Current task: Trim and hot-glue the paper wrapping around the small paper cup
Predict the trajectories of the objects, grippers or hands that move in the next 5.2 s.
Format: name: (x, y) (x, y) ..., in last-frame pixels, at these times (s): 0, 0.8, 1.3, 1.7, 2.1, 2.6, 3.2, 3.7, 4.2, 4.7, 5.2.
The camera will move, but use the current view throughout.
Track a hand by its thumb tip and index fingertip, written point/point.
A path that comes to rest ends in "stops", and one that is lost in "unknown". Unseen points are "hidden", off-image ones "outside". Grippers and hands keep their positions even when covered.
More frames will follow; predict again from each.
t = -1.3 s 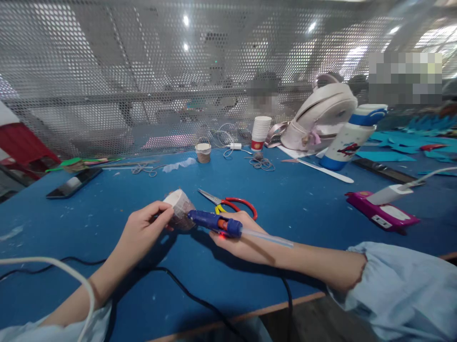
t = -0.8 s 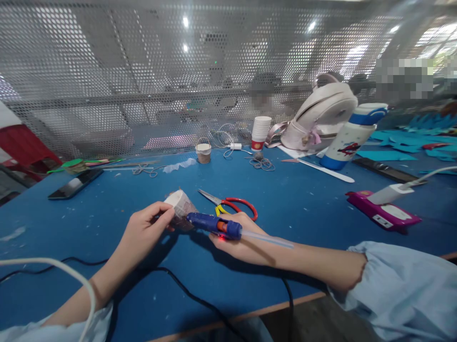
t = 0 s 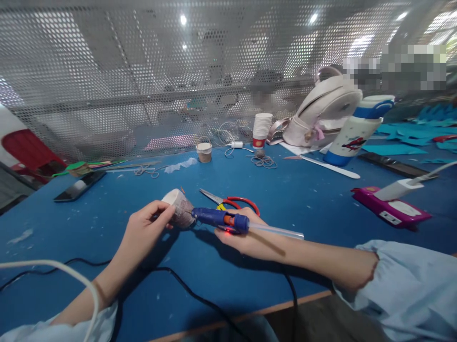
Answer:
blue hot glue gun: (222, 219) (219, 212) (220, 209) (220, 209) (221, 208) (219, 208) (224, 205) (224, 205) (225, 205) (227, 205) (229, 204)
left hand: (175, 207)/(174, 216) (184, 214)/(175, 223) (189, 214)/(180, 223) (191, 214)/(181, 225) (191, 214)/(182, 224) (192, 215)/(183, 225) (193, 220)/(183, 218) (191, 212)/(180, 226) (194, 213)/(181, 227) (198, 221)/(187, 220) (194, 216)/(186, 222)
right hand: (217, 233)/(227, 235) (216, 226)/(227, 230) (216, 223)/(227, 228) (216, 222)/(228, 231) (215, 222)/(227, 227) (214, 221)/(227, 225) (220, 219)/(230, 228) (220, 221)/(229, 228) (220, 221)/(229, 226) (221, 220)/(228, 223) (220, 219)/(235, 228)

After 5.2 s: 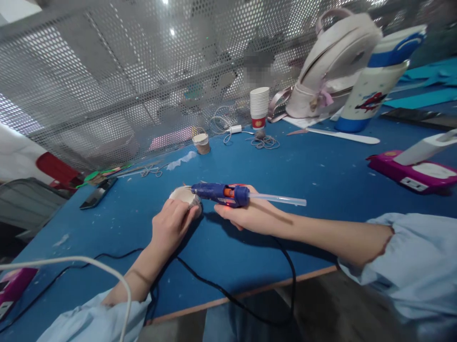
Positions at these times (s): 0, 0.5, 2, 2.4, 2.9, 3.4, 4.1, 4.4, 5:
small wrapped paper cup: (186, 200) (186, 201) (185, 204) (184, 206) (189, 206) (194, 208) stops
left hand: (195, 208)/(190, 214) (199, 210)/(190, 215) (166, 208)/(171, 199) (170, 202)/(172, 205) (175, 203)/(177, 207) (186, 205)/(185, 211) (188, 218)/(186, 222) (192, 219)/(193, 220) (174, 204)/(187, 211)
right hand: (216, 209)/(230, 215) (217, 209)/(233, 218) (220, 202)/(235, 215) (219, 205)/(229, 213) (216, 204)/(221, 205) (213, 204)/(214, 198) (215, 212)/(212, 203) (215, 214)/(212, 206) (213, 200)/(213, 201)

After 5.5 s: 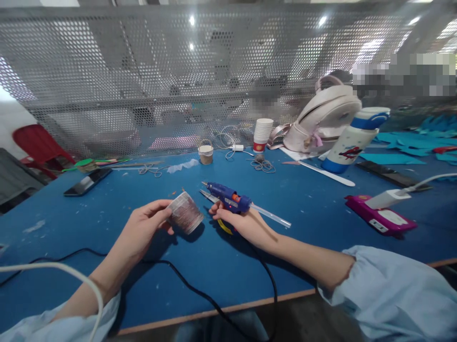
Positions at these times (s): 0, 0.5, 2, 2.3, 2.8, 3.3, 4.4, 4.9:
small wrapped paper cup: (186, 213) (176, 209) (172, 203) (173, 202) (183, 208) (189, 211) (190, 207) (190, 206)
blue hot glue gun: (228, 197) (227, 199) (242, 191) (234, 198) (222, 220) (220, 226) (218, 235) (217, 235)
left hand: (178, 208)/(178, 206) (176, 213)/(176, 205) (161, 201)/(161, 198) (162, 201)/(162, 199) (173, 202)/(176, 206) (176, 206)/(180, 216) (178, 211)/(180, 223) (178, 211)/(180, 222)
right hand: (214, 210)/(213, 211) (212, 212)/(215, 213) (247, 202)/(244, 197) (229, 210)/(234, 209) (214, 231)/(222, 232) (213, 238)/(220, 238) (211, 247)/(219, 245) (213, 249)/(220, 246)

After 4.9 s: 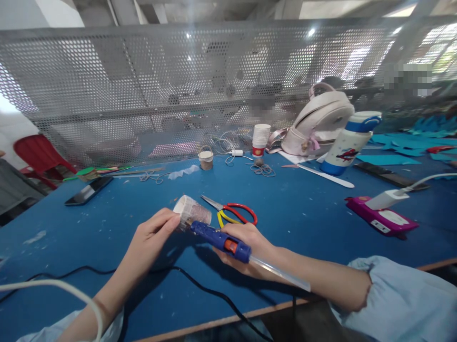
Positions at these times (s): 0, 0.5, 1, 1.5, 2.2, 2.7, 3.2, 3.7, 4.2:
small wrapped paper cup: (193, 212) (193, 212) (192, 211) (192, 211) (192, 212) (182, 215) (185, 213) (183, 212) (186, 215)
blue hot glue gun: (221, 241) (220, 244) (221, 242) (222, 241) (222, 242) (227, 235) (226, 233) (226, 233) (228, 226)
left hand: (180, 218)/(182, 229) (181, 218)/(182, 229) (181, 219)/(182, 229) (181, 218)/(182, 230) (181, 217)/(181, 229) (183, 220)/(181, 228) (190, 223)/(185, 233) (192, 226)/(185, 231) (184, 228)/(185, 219)
right hand: (217, 255)/(223, 252) (216, 258)/(221, 254) (216, 255)/(222, 251) (217, 253)/(222, 249) (217, 255)/(223, 251) (219, 245)/(227, 248) (220, 244)/(226, 246) (220, 242)/(224, 244) (221, 235)/(227, 237)

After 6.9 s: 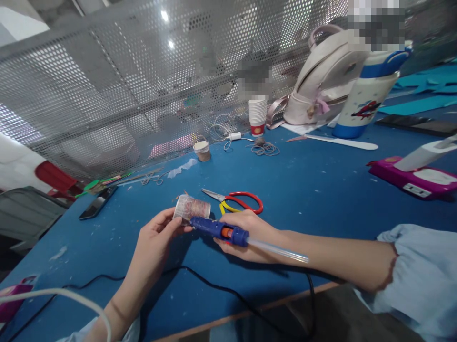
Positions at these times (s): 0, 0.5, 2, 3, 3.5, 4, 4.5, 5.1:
small wrapped paper cup: (192, 208) (194, 208) (191, 207) (189, 208) (188, 212) (186, 217) (184, 216) (187, 213)
blue hot glue gun: (220, 231) (220, 228) (221, 229) (226, 222) (226, 223) (226, 223) (226, 219) (226, 218)
left hand: (184, 215)/(184, 209) (187, 216)/(186, 209) (190, 219)/(185, 210) (184, 213)/(182, 212) (184, 217)/(179, 218) (185, 224)/(182, 222) (190, 232)/(188, 224) (201, 225)/(197, 234)
right hand: (217, 241)/(220, 240) (217, 238)/(219, 236) (220, 242)/(222, 240) (221, 233)/(227, 235) (221, 234)/(226, 234) (222, 233)/(228, 235) (221, 232)/(227, 231) (221, 229)/(228, 230)

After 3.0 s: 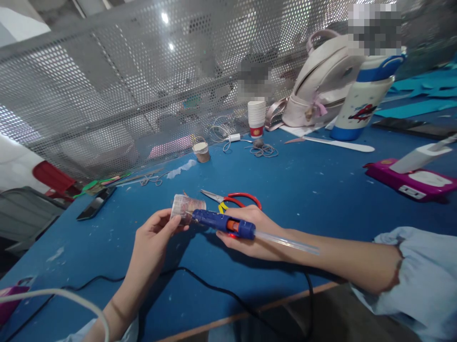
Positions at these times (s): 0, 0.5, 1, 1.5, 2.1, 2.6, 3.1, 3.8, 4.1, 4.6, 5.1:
small wrapped paper cup: (188, 209) (187, 212) (184, 218) (183, 217) (186, 214) (187, 215) (188, 215) (186, 218) (187, 219) (187, 219) (183, 203)
blue hot glue gun: (224, 223) (224, 224) (224, 224) (224, 220) (225, 219) (223, 217) (230, 206) (236, 197) (237, 193) (234, 194) (231, 201)
left hand: (182, 214)/(180, 213) (183, 218)/(178, 219) (184, 225)/(181, 223) (188, 233)/(187, 225) (199, 226)/(196, 235) (199, 225)/(189, 239) (199, 225)/(192, 238) (174, 231)/(179, 216) (128, 222)/(139, 237) (169, 237)/(182, 225) (170, 214)/(176, 213)
right hand: (220, 234)/(226, 236) (219, 235)/(225, 235) (220, 235)/(226, 236) (219, 233)/(226, 232) (220, 230)/(226, 231) (219, 228)/(226, 229) (224, 219)/(228, 221) (226, 208)/(235, 213) (226, 204)/(236, 211) (222, 205)/(231, 209) (220, 214)/(228, 218)

